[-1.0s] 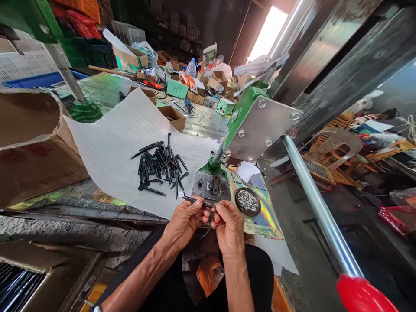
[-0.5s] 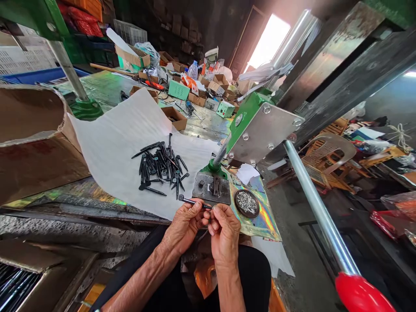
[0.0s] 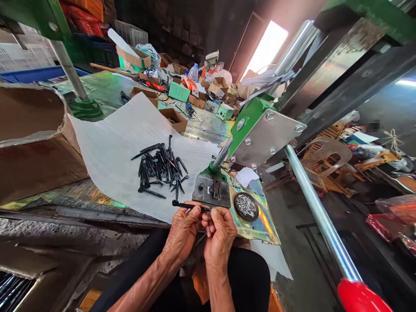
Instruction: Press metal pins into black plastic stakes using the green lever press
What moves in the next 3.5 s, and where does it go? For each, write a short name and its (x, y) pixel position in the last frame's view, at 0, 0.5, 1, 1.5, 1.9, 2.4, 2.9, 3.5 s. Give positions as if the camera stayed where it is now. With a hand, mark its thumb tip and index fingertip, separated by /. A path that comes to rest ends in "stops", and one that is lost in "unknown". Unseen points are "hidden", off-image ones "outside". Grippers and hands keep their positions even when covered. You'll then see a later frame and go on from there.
steel press lever with red knob: (324, 222) (324, 222) (324, 222) (324, 222) (324, 222) (321, 219) (292, 213) (275, 205)
black plastic stake: (190, 206) (201, 192) (211, 178) (213, 178) (212, 177) (218, 178) (223, 178) (223, 180)
left hand: (204, 207)/(200, 207) (210, 195)/(209, 196) (216, 182)/(215, 182) (217, 181)/(216, 181) (216, 181)/(216, 182) (217, 184)/(218, 186) (216, 187)/(220, 185) (217, 187)/(221, 184)
right hand: (214, 207)/(212, 217) (213, 201)/(212, 204) (222, 207)/(221, 202) (266, 228)/(262, 220) (284, 232)/(278, 224) (341, 233)/(311, 215) (278, 226)/(271, 225) (253, 209)/(257, 212)

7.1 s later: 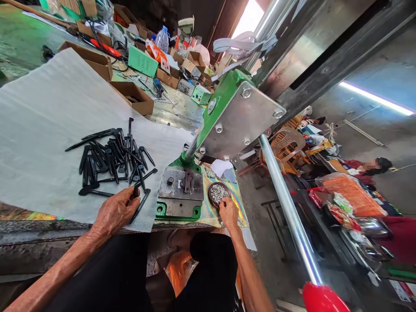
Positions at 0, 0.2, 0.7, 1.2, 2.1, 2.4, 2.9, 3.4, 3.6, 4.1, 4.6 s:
steel press lever with red knob: (296, 221) (296, 221) (296, 221) (296, 221) (296, 221) (296, 221) (296, 221) (296, 221) (296, 221) (291, 219) (286, 219)
black plastic stake: hidden (136, 188) (131, 192) (120, 187) (156, 209) (152, 210) (159, 202) (178, 175) (181, 171) (183, 171) (190, 173)
left hand: (137, 198)/(136, 197) (137, 198)/(137, 196) (135, 199)/(135, 197) (140, 191)/(134, 190) (166, 215)/(167, 215) (163, 218)/(164, 218) (170, 208)/(173, 208) (182, 181)/(183, 180) (184, 178)/(186, 178) (184, 178)/(185, 177) (184, 180)/(190, 178)
right hand: (223, 202)/(220, 202) (224, 202)/(220, 203) (223, 200)/(220, 202) (225, 199)/(224, 200) (177, 227)/(179, 235) (173, 231)/(180, 237) (173, 215)/(178, 219) (198, 204)/(196, 195) (242, 207)/(237, 197) (302, 217)/(273, 206) (296, 229)/(270, 208)

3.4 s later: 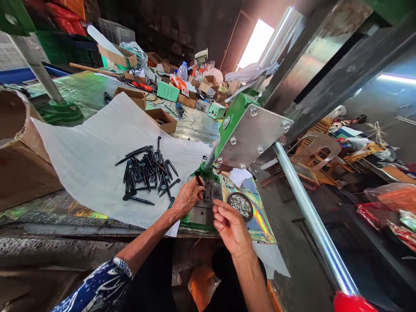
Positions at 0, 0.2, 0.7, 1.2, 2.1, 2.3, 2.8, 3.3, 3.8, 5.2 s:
steel press lever with red knob: (316, 225) (316, 225) (316, 225) (310, 225) (264, 205) (263, 207) (264, 200) (273, 215) (273, 214) (315, 224)
black plastic stake: (200, 183) (203, 179) (204, 179) (210, 181) (214, 179) (213, 180) (214, 179) (215, 181) (161, 202) (165, 210)
left hand: (203, 188)/(204, 188) (205, 186)/(206, 186) (205, 186)/(206, 186) (205, 188)/(210, 186) (206, 191)/(212, 185) (208, 190)/(212, 187) (209, 189)/(211, 185) (208, 190)/(210, 186) (163, 207)/(165, 205) (171, 191)/(167, 185)
right hand: (219, 209)/(217, 201) (262, 213)/(256, 204) (327, 223)/(294, 211) (319, 234)/(291, 214) (247, 212)/(250, 212) (247, 211)/(251, 212) (246, 212)/(250, 212) (253, 223)/(260, 219) (251, 225)/(259, 219) (246, 211)/(244, 214)

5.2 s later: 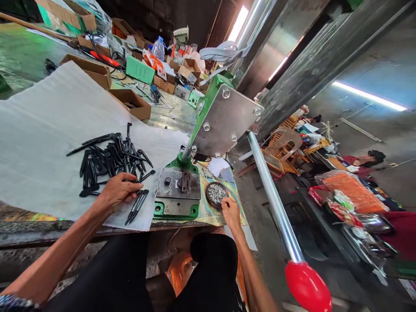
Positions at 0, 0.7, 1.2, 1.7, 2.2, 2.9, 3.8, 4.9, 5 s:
steel press lever with red knob: (283, 220) (283, 220) (283, 220) (283, 220) (283, 220) (283, 220) (283, 220) (252, 205) (251, 204)
black plastic stake: hidden (120, 190) (135, 198) (151, 200) (157, 209) (155, 205) (178, 170) (188, 171) (189, 170)
left hand: (143, 184)/(139, 179) (133, 200)/(127, 200) (147, 202)/(143, 200) (166, 205)/(161, 208) (169, 207)/(167, 212) (171, 207)/(167, 208) (182, 176)/(181, 176) (185, 179)/(188, 176) (185, 180)/(188, 176)
right hand: (222, 200)/(220, 202) (221, 201)/(218, 201) (221, 200)/(221, 202) (207, 200)/(208, 205) (180, 212)/(181, 217) (178, 211)/(179, 218) (228, 205)/(225, 195) (245, 226)/(238, 219) (243, 225)/(237, 219)

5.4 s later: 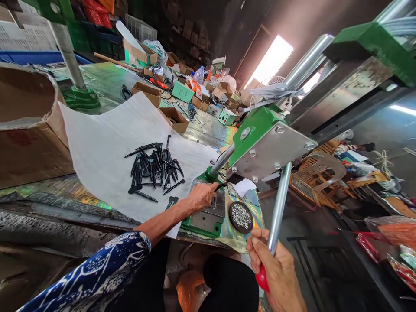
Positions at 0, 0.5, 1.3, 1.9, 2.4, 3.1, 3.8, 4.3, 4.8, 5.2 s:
steel press lever with red knob: (275, 225) (272, 215) (287, 230) (287, 230) (286, 230) (332, 251) stops
black plastic stake: (221, 185) (223, 184) (221, 189) (180, 202) (178, 210) stops
black plastic stake: (174, 186) (174, 186) (174, 186) (174, 186) (174, 186) (179, 179) (167, 190) (164, 195) (161, 196) (158, 194)
left hand: (214, 194)/(217, 189) (216, 194)/(217, 191) (212, 197)/(216, 192) (175, 215)/(176, 205) (173, 201)/(173, 198) (176, 186)/(173, 185) (168, 199)/(166, 195) (167, 203)/(165, 200) (167, 203)/(163, 203) (165, 199)/(162, 199)
right hand: (253, 233)/(254, 234) (249, 224)/(253, 226) (261, 249)/(264, 240) (263, 252)/(265, 242) (262, 251)/(262, 239) (265, 227)/(258, 228) (247, 223)/(243, 224) (245, 223)/(242, 225) (248, 220)/(246, 223) (248, 219)/(250, 222)

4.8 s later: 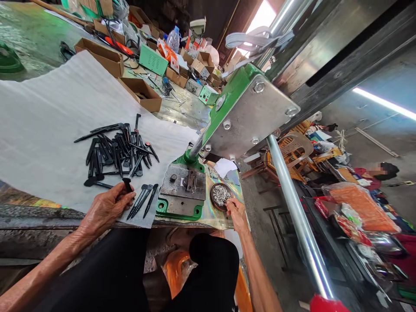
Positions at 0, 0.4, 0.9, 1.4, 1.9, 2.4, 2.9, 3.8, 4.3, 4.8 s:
steel press lever with red knob: (302, 222) (302, 222) (302, 222) (302, 222) (302, 222) (302, 222) (302, 222) (302, 222) (286, 224) (249, 207)
black plastic stake: (128, 186) (123, 185) (125, 185) (155, 210) (157, 216) (154, 200) (178, 173) (190, 170) (196, 169) (198, 170)
left hand: (135, 194)/(132, 194) (132, 189)/(129, 190) (139, 191)/(136, 191) (171, 209)/(168, 208) (171, 214)/(169, 214) (173, 201)/(173, 199) (185, 178)/(185, 179) (188, 176)/(190, 179) (191, 179)/(195, 177) (191, 180)/(195, 176)
right hand: (227, 200)/(226, 203) (228, 200)/(229, 202) (228, 200)/(230, 203) (186, 212)/(186, 217) (184, 214)/(183, 220) (182, 205)/(181, 214) (187, 194)/(188, 187) (264, 228)/(255, 216) (282, 255)/(264, 221) (224, 217)/(229, 216)

